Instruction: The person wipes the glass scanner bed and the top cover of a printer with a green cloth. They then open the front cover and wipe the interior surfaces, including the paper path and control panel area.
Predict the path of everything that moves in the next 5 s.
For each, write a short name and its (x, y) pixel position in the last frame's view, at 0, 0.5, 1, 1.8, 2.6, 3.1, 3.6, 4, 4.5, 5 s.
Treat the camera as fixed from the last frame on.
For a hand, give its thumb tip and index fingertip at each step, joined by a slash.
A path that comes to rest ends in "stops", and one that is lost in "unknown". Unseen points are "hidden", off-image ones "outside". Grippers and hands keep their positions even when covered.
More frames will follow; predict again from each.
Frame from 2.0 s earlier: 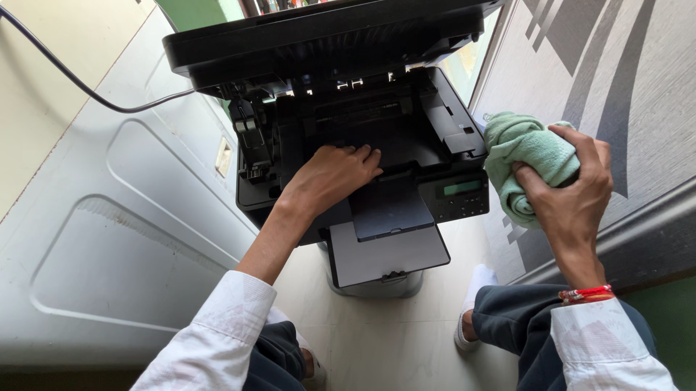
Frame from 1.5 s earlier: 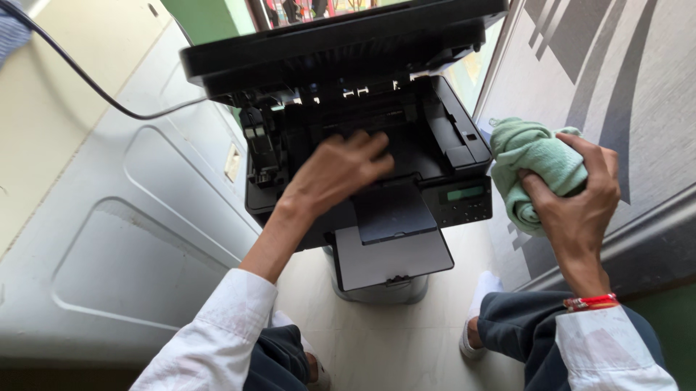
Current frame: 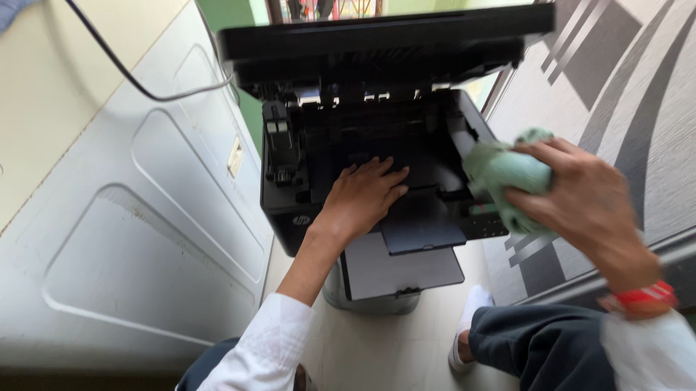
green cloth: (511, 180) (481, 144) (388, 133) (328, 137) (338, 147) (401, 151) (425, 159) (404, 181) (391, 180) (371, 179)
left hand: (401, 192)/(403, 168) (368, 198)/(364, 183) (304, 202)/(287, 189) (276, 195)/(265, 183) stops
right hand: (507, 198)/(520, 163) (472, 165)/(506, 115) (385, 133)/(406, 95) (327, 139)/(344, 104) (339, 158)/(350, 120) (397, 160)/(404, 121) (419, 168)/(429, 125) (405, 182)/(410, 140) (397, 186)/(396, 141) (376, 189)/(375, 147)

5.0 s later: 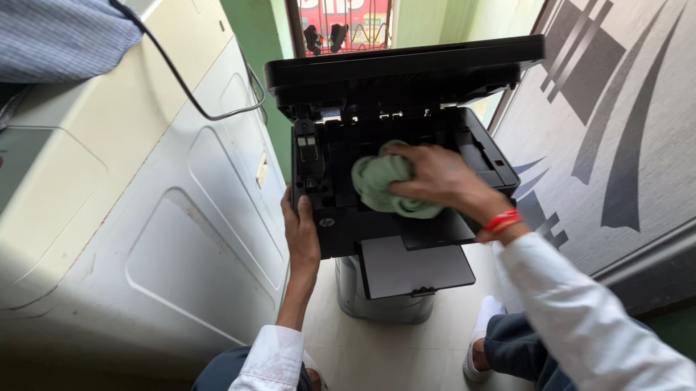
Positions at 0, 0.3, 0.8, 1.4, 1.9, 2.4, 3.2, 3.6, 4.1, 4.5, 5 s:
green cloth: (389, 181) (416, 169) (411, 168) (402, 164) (418, 171) (438, 166) (407, 280) (488, 278) (566, 360) (487, 349) (578, 292)
left hand: (304, 196)/(292, 185) (304, 195)/(294, 185) (303, 194)/(292, 183) (305, 194)/(293, 183) (304, 195)/(294, 184) (300, 197)/(295, 187) (361, 287)/(359, 233) (511, 352)/(436, 271) outside/(443, 297) (466, 389)/(450, 352) (516, 375)/(489, 331)
right hand: (394, 190)/(392, 154) (415, 175)/(417, 139) (407, 176)/(410, 139) (399, 172)/(400, 136) (413, 179)/(418, 141) (435, 175)/(447, 129) (483, 302)/(488, 227) (524, 322)/(504, 287) (567, 353)/(568, 287) (537, 389)/(540, 305) (601, 282)/(612, 250)

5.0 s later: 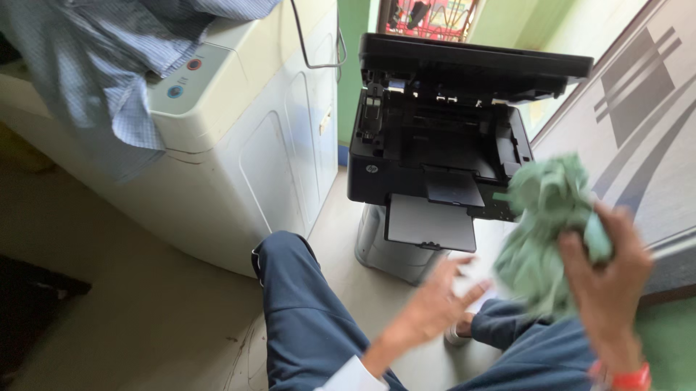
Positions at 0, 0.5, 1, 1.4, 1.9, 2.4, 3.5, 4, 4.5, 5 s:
green cloth: (549, 234) (495, 151) (481, 143) (475, 153) (502, 237) (437, 282) (413, 309) (427, 310) (444, 287) (545, 156)
left hand: (486, 283)/(475, 259) (363, 190)/(365, 147) (361, 190)/(368, 149) (361, 192)/(367, 150) (409, 243)/(384, 205) (448, 298)/(423, 252) (371, 270)/(376, 271) (431, 339)/(418, 277) (417, 279)/(425, 257) (377, 194)/(360, 148)
right hand: (568, 227)/(583, 206) (463, 147)/(464, 139) (441, 155)/(430, 136) (443, 173)/(423, 156) (503, 233)/(511, 195) (449, 260)/(448, 245) (440, 329)/(447, 289) (433, 325)/(421, 276) (419, 324)/(447, 265) (522, 176)/(555, 151)

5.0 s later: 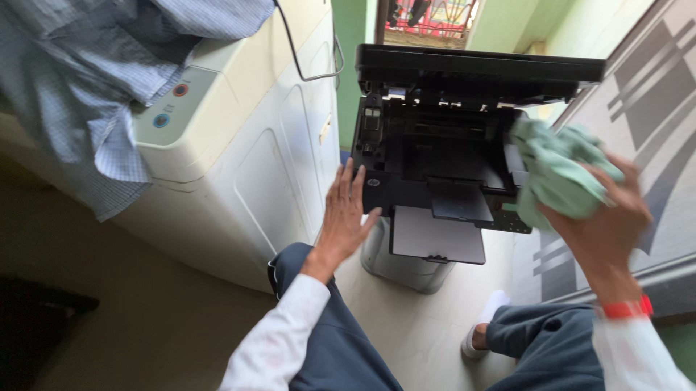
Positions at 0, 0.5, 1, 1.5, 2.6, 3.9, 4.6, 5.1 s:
green cloth: (560, 174) (463, 120) (435, 126) (536, 182) (473, 153) (472, 157) (453, 147) (442, 151)
left hand: (380, 210)/(361, 164) (368, 205)/(360, 166) (364, 204)/(361, 166) (365, 204)/(362, 164) (374, 185)/(362, 160) (363, 163)/(355, 148) (346, 156)/(341, 147) (344, 155)/(343, 147)
right hand: (535, 194)/(571, 169) (447, 141)/(451, 115) (440, 152)/(428, 133) (536, 214)/(533, 184) (471, 176)/(470, 150) (471, 178)/(466, 164) (462, 169)/(448, 153) (450, 175)/(435, 156)

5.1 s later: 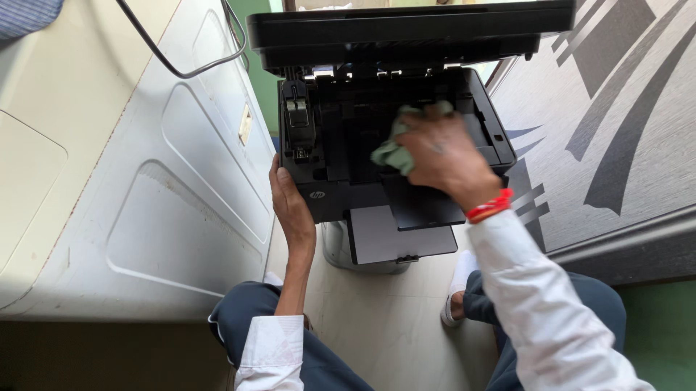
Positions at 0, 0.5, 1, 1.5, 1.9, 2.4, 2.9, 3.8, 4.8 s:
green cloth: (405, 139) (387, 141) (527, 208) (452, 344) (455, 373) (502, 326) (498, 242) (452, 376) (476, 375)
left hand: (279, 170)/(279, 153) (281, 170)/(279, 154) (298, 204)/(272, 180) (452, 344)/(418, 297) (431, 350)/(439, 316) (458, 304)/(449, 274) (346, 233)/(331, 196) (332, 244)/(312, 206) outside/(447, 328)
right hand: (420, 167)/(398, 146) (406, 174)/(382, 153) (526, 237)/(544, 207) outside/(459, 336) outside/(470, 321) (488, 338)/(518, 301) (481, 249)/(510, 213) outside/(455, 348) outside/(461, 357)

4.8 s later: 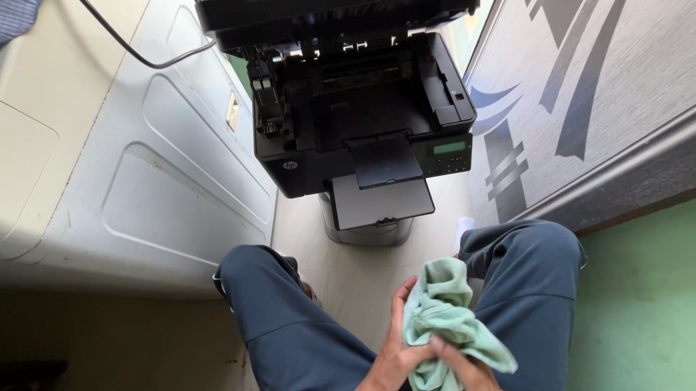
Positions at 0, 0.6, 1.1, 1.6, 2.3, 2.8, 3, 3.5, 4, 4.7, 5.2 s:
green cloth: (446, 321) (457, 296) (457, 272) (496, 107) (479, 78) (468, 63) (474, 81) (492, 108) (475, 91) (478, 92) (476, 186)
left hand: (437, 347)/(415, 280) (489, 358)/(427, 269) (464, 270)/(460, 236) (387, 179)/(375, 143) (299, 159)/(270, 133) (300, 158)/(269, 134) (300, 157)/(269, 134) (297, 152)/(269, 133) (289, 148)/(263, 132) stops
right hand: (438, 339)/(439, 312) (451, 308)/(470, 271) (434, 315)/(483, 247) (489, 141)/(480, 82) (487, 104)/(450, 70) (466, 92)/(442, 48) (474, 112)/(447, 64) (494, 130)/(460, 92) (480, 119)/(449, 79) (482, 121)/(451, 82) (454, 205)/(472, 148)

